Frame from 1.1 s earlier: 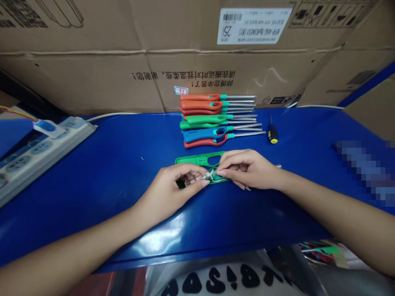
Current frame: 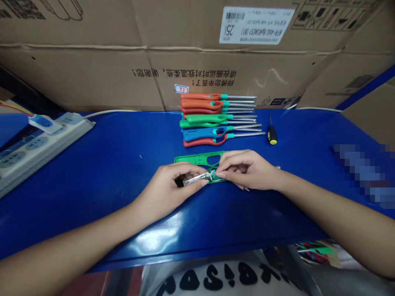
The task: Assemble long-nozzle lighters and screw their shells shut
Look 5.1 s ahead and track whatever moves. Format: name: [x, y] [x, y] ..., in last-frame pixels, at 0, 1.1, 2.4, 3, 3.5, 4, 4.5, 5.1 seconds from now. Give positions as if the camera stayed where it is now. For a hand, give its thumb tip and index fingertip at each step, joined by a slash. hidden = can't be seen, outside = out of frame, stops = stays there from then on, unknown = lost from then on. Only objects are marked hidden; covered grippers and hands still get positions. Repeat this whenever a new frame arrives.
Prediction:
right hand: [220, 178]/[217, 178] [216, 174]/[216, 177] [217, 177]/[215, 179] [216, 172]/[217, 174] [215, 170]/[217, 174] [211, 175]/[219, 176] [213, 168]/[218, 172] [213, 171]/[219, 175]

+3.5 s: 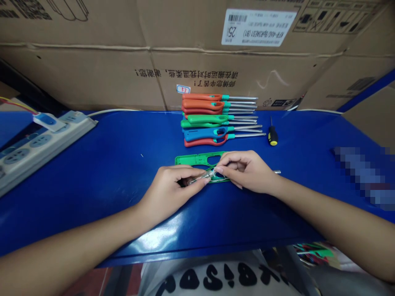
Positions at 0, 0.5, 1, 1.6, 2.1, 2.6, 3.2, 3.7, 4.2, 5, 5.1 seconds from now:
left hand: [207, 180]/[210, 177] [209, 180]/[214, 177] [206, 176]/[207, 173] [208, 178]/[210, 173] [206, 176]/[208, 171] [208, 175]/[211, 171] [197, 182]/[199, 178] [197, 182]/[201, 181] stops
right hand: [215, 170]/[218, 174] [212, 175]/[219, 176] [214, 168]/[219, 172] [214, 171]/[219, 175] [213, 170]/[217, 173] [214, 169]/[218, 173] [222, 155]/[218, 161] [219, 169]/[211, 168] [220, 188]/[204, 183] [219, 183]/[206, 179] [219, 181]/[207, 177]

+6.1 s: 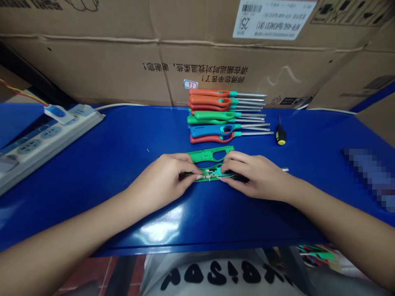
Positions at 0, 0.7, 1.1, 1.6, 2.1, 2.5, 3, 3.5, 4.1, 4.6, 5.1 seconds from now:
green lighter shell half: [207, 155] [207, 155] [207, 155] [207, 155] [208, 154] [214, 148] [216, 160] [213, 169] [212, 170] [211, 170] [213, 167]
left hand: [197, 175]/[205, 178] [199, 176]/[204, 178] [201, 178]/[204, 177] [208, 187]/[219, 179] [206, 182]/[220, 177] [205, 183]/[220, 177] [205, 171]/[214, 157] [204, 181]/[209, 167] [201, 181]/[204, 170] [200, 181]/[202, 171] [207, 177]/[204, 168]
right hand: [225, 179]/[222, 175] [228, 177]/[225, 178] [232, 176]/[226, 175] [233, 175]/[234, 178] [235, 160]/[223, 158] [234, 155]/[236, 155] [233, 152]/[229, 152] [224, 176]/[220, 163] [222, 178]/[218, 165] [223, 177]/[217, 164] [232, 170]/[230, 165]

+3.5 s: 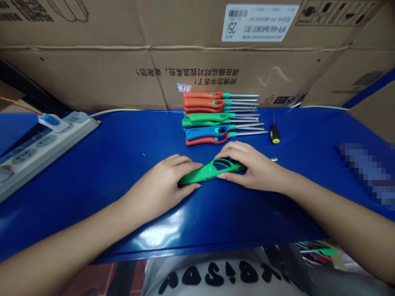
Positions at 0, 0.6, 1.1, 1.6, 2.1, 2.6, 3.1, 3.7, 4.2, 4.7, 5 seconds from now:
green long-nozzle lighter body: [212, 173] [211, 174] [210, 174] [211, 170] [212, 157] [211, 166] [209, 179] [207, 168] [208, 167] [207, 166] [201, 159]
green lighter shell half: [209, 170] [207, 172] [207, 172] [208, 168] [210, 155] [209, 165] [207, 179] [205, 167] [207, 166] [206, 165] [198, 159]
left hand: [200, 183]/[205, 169] [198, 183]/[200, 172] [196, 183]/[199, 173] [203, 179]/[199, 170] [196, 165]/[197, 156] [203, 173]/[204, 172] [213, 171]/[205, 193] [204, 161]/[200, 182] [202, 177]/[203, 172] [201, 176]/[201, 169] [193, 168]/[191, 163]
right hand: [220, 177]/[215, 164] [218, 179]/[214, 166] [219, 178]/[213, 166] [228, 171]/[226, 166] [227, 159]/[231, 154] [223, 170]/[224, 163] [224, 182]/[215, 178] [231, 165]/[223, 163] [223, 169]/[218, 161] [224, 166]/[220, 156] [237, 149]/[234, 138]

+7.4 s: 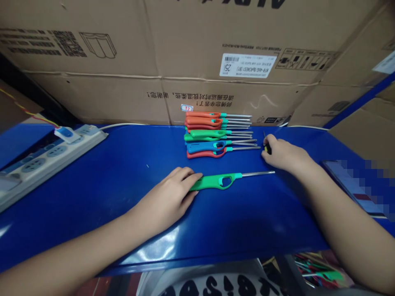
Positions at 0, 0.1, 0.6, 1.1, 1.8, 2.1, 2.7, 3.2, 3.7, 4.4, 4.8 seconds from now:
green long-nozzle lighter body: [215, 182] [216, 182] [215, 195] [220, 191] [227, 187] stops
green lighter shell half: [214, 181] [215, 182] [214, 195] [218, 191] [225, 186] stops
black and yellow screwdriver: [267, 146] [271, 145] [180, 169] [155, 157] [235, 143] [229, 150] [232, 150] [234, 150] [237, 149] [246, 151] [241, 153]
tiny silver screw: [147, 166] [147, 166] [147, 166] [147, 166] [201, 164] [199, 172] [200, 176] [201, 177] [203, 177] [207, 179] [205, 182]
left hand: [195, 190]/[204, 178] [196, 192]/[206, 180] [206, 205]/[216, 192] [209, 206]/[217, 190] [205, 176]/[199, 159] [203, 176]/[202, 174] [205, 180]/[202, 179] [205, 182]/[204, 179] [205, 183]/[205, 182] [203, 179]/[204, 173] [207, 186]/[208, 185]
right hand: [264, 150]/[265, 146] [270, 145]/[270, 142] [191, 171]/[184, 161] [167, 153]/[170, 149] [252, 123]/[241, 133] [242, 130]/[233, 141] [245, 129]/[236, 141] [247, 129]/[238, 141] [251, 126]/[239, 141] [255, 127]/[249, 142] [250, 131]/[244, 146]

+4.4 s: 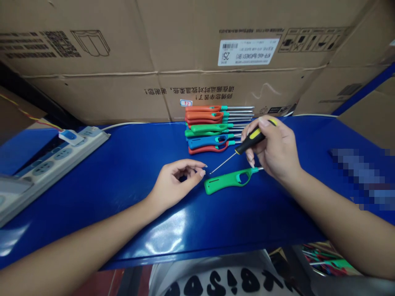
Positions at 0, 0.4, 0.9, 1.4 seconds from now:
black and yellow screwdriver: [248, 143] [244, 145] [243, 146] [214, 142]
tiny silver screw: [210, 173] [208, 177] [208, 182] [205, 183]
left hand: [206, 173]/[206, 168] [210, 180]/[211, 180] [211, 185]/[211, 187] [210, 184]/[210, 184]
right hand: [257, 117]/[251, 133] [252, 122]/[246, 138] [219, 159]/[220, 129] [198, 153]/[187, 119]

